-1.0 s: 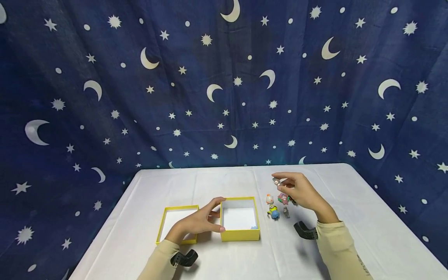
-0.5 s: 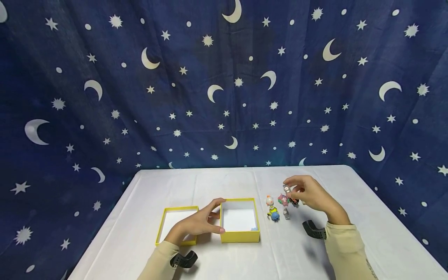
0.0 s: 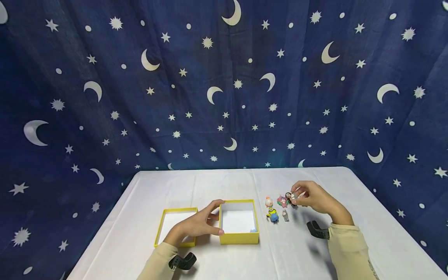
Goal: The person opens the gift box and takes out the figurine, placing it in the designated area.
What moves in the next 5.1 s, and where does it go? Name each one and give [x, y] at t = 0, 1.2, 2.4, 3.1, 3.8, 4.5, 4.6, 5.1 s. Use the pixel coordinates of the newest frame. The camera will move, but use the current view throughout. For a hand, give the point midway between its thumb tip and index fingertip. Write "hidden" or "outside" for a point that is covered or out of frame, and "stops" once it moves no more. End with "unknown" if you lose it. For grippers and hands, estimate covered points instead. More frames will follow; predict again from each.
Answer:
small gray-and-white figurine: [293, 198] [297, 214] [296, 216] [300, 216] stops
right hand: [294, 200] [300, 216] [299, 219] [303, 213] [276, 197] [255, 204] [252, 208] [246, 224]

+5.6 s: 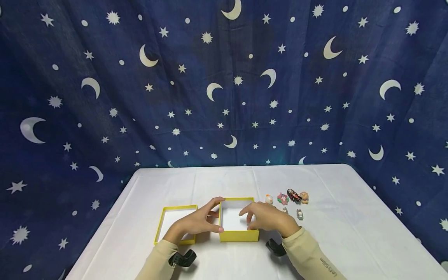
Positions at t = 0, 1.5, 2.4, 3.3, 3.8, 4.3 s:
small light blue figurine: hidden [248, 224] [243, 201] [246, 199] [246, 196] [248, 191]
right hand: [246, 225] [245, 222] [242, 202] [243, 203] [244, 195] [248, 192]

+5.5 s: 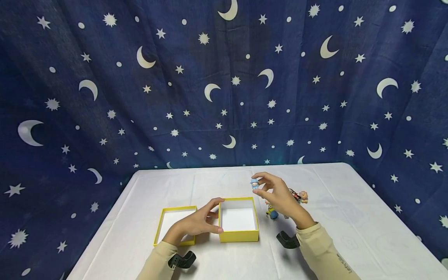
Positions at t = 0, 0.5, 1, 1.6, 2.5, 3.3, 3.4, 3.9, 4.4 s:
small light blue figurine: [255, 184] [265, 179] [282, 173] [291, 179] [304, 193] [308, 209] stops
right hand: [254, 186] [264, 180] [282, 175] [293, 180] [306, 194] [310, 212] stops

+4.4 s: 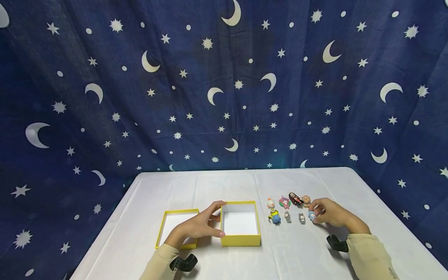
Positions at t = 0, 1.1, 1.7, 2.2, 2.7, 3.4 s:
right hand: [315, 218] [314, 218] [315, 218] [315, 218] [317, 214] [309, 197]

